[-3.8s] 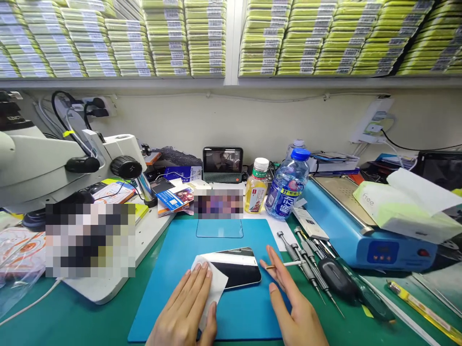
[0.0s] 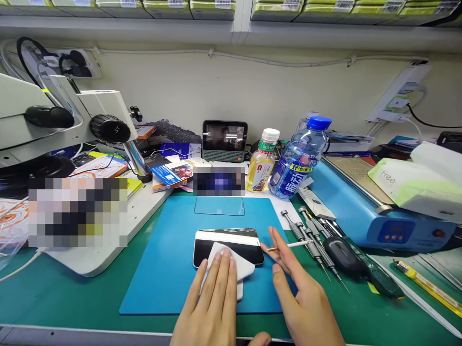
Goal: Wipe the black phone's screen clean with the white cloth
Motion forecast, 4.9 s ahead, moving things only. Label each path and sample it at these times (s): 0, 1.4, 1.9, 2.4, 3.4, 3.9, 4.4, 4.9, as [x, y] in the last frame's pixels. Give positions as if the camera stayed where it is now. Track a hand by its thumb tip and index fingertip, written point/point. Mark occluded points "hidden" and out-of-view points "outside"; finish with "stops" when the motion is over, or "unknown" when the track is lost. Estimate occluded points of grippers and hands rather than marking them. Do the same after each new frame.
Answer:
white cloth: [230, 265] [248, 253] [253, 259] [253, 240] [225, 264] [209, 262] [218, 243] [223, 239]
cigarette: [289, 245] [290, 245] [289, 245] [308, 252] hidden hidden [291, 247] [290, 247]
left hand: [255, 315]/[237, 258] [280, 307]/[256, 248] [269, 289]/[263, 252] [292, 274]/[264, 232] [230, 292]/[228, 251] [215, 297]/[212, 250] [237, 280]/[223, 235] [251, 271]/[230, 228]
right hand: [277, 259]/[272, 229] [276, 263]/[275, 229] [277, 263]/[274, 228] [293, 264]/[288, 236] unknown

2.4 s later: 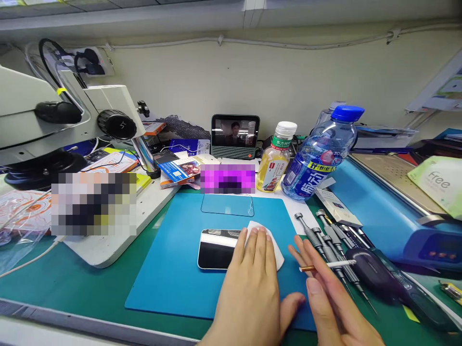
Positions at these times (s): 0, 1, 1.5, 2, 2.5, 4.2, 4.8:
white cloth: [263, 245] [231, 269] [214, 264] [224, 245] [230, 241] [267, 253] [267, 253]
cigarette: [328, 265] hidden hidden [307, 257] [305, 257] hidden [315, 258]
left hand: [307, 288]/[275, 236] [236, 299]/[234, 255] [220, 302]/[217, 252] [243, 287]/[230, 237] [259, 280]/[237, 230] [295, 293]/[277, 248] [297, 285]/[275, 246]

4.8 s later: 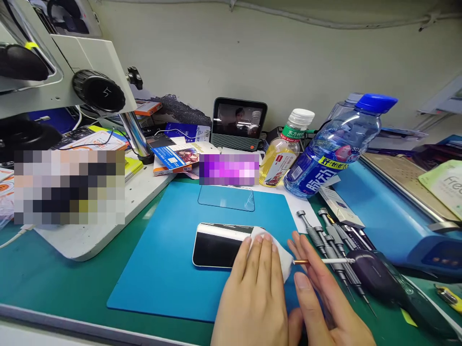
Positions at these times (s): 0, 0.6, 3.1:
white cloth: [269, 252] [258, 241] [208, 241]
left hand: [302, 288]/[279, 245] [299, 287]/[270, 235] [220, 270]/[218, 227]

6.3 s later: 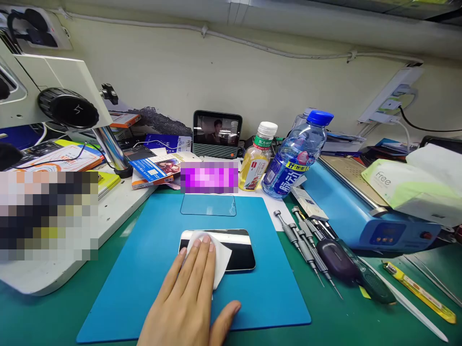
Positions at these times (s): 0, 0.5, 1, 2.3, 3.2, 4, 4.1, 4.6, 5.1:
white cloth: [210, 257] [210, 257] [208, 251] [216, 249] [227, 255] [230, 258] [236, 247] [243, 259] [246, 257]
left hand: [231, 294]/[218, 245] [225, 292]/[218, 246] [230, 280]/[219, 236] [238, 288]/[225, 239] [238, 286]/[236, 248] [272, 311]/[241, 251] [274, 297]/[244, 243] [257, 288]/[252, 250] [290, 297]/[259, 251]

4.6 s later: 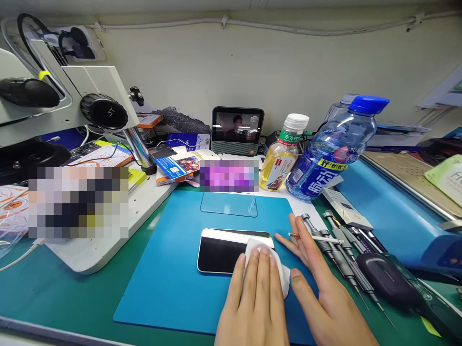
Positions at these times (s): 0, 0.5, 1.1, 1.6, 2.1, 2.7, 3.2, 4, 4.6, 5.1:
white cloth: [266, 265] [269, 263] [266, 269] [259, 271] [263, 268] [256, 262] [246, 262] [235, 265] [228, 260] [222, 260]
left hand: [282, 300]/[276, 257] [325, 317]/[285, 259] [317, 329]/[278, 260] [302, 345]/[265, 262] [311, 335]/[275, 256] [295, 335]/[262, 254] [273, 322]/[253, 254] [253, 314]/[243, 256] [247, 305]/[238, 250] [243, 308]/[231, 250]

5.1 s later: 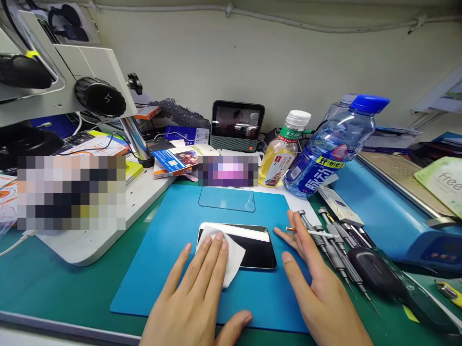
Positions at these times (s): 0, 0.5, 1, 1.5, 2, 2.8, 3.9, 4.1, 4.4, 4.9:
white cloth: [221, 253] [217, 242] [215, 238] [211, 255] [215, 254] [219, 256] [240, 241] [239, 259] [242, 235] [252, 240]
cigarette: [311, 232] [311, 232] [311, 233] [305, 232] [304, 233] [302, 234] [303, 233] [301, 234] [303, 233] [308, 235]
left hand: [240, 299]/[230, 244] [236, 282]/[226, 231] [235, 273]/[225, 225] [231, 310]/[220, 249] [237, 304]/[223, 245] [241, 309]/[226, 248] [271, 293]/[248, 233] [269, 317]/[249, 251] [285, 282]/[248, 224] [295, 291]/[259, 232]
right hand: [285, 247]/[293, 214] [285, 246]/[293, 213] [284, 246]/[294, 213] [271, 256]/[291, 214] [269, 257]/[285, 213] [271, 258]/[287, 215] [271, 257]/[284, 215] [271, 257]/[285, 214] [272, 256]/[285, 214] [287, 250]/[289, 214]

